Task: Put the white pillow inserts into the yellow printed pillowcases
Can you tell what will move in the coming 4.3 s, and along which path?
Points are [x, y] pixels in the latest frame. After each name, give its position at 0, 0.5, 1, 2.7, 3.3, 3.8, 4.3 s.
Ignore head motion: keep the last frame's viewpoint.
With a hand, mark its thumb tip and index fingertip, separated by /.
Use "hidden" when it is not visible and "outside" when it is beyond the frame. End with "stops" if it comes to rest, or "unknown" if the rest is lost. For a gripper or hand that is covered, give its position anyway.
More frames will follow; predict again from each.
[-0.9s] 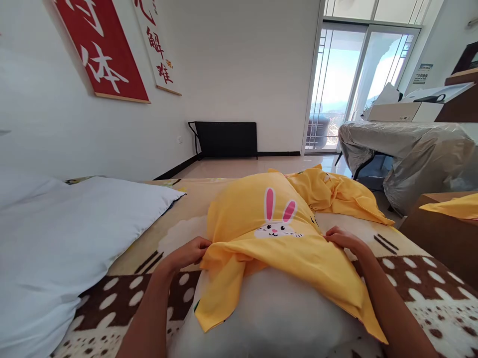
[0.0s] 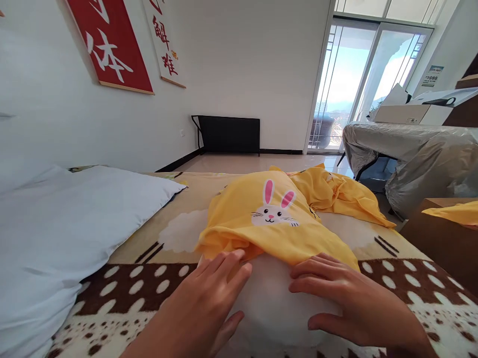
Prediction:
yellow bunny-print pillowcase: [275, 221] [271, 205] [271, 198] [261, 188] stops
white pillow insert: [273, 293] [273, 293] [273, 293] [264, 259] [277, 210] [275, 221] [281, 237]
left hand: [236, 309]/[252, 279] [219, 239]/[220, 246] [177, 213]/[171, 214] unknown
right hand: [311, 319]/[293, 299] [349, 245]/[314, 225] [379, 208]/[378, 202] [337, 264]/[327, 242] [350, 199]/[349, 197] [357, 206]/[353, 201] [319, 247]/[309, 251]

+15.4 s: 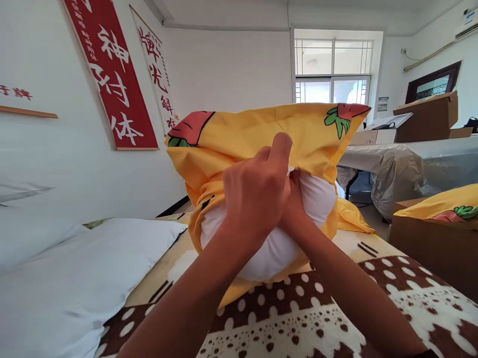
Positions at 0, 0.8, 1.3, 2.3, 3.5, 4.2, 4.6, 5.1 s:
yellow bunny-print pillowcase: [258, 159] [272, 182] [266, 194] [243, 198] [242, 197] [255, 197] [257, 195] [259, 184]
white pillow insert: [270, 237] [288, 222] [289, 210] [269, 210] [262, 225] [248, 227] [262, 220] [265, 207]
left hand: [262, 174]/[278, 162] [225, 204]/[229, 199] [263, 208]/[264, 203] [293, 224]/[295, 217] [268, 208]/[273, 202] [218, 145]/[220, 142] [237, 129]/[242, 121] [186, 205]/[188, 188]
right hand: [253, 186]/[257, 179] [249, 250]/[244, 225] [244, 220]/[239, 204] [284, 167]/[285, 173] [295, 190]/[290, 194] [295, 238]/[299, 220] [272, 274]/[268, 278] [341, 198]/[337, 190]

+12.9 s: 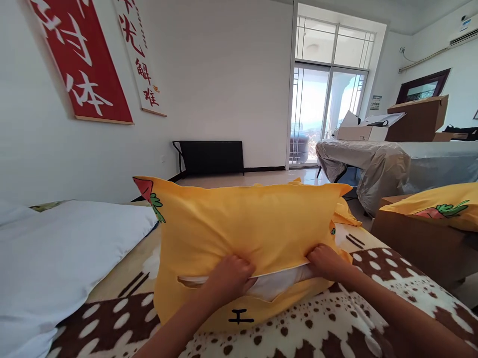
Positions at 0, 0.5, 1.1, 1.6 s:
yellow bunny-print pillowcase: [248, 247] [244, 259] [242, 263] [241, 268]
left hand: [250, 275]/[245, 278] [255, 340]/[253, 336] unknown
right hand: [312, 262]/[314, 267] [349, 203]/[341, 202] unknown

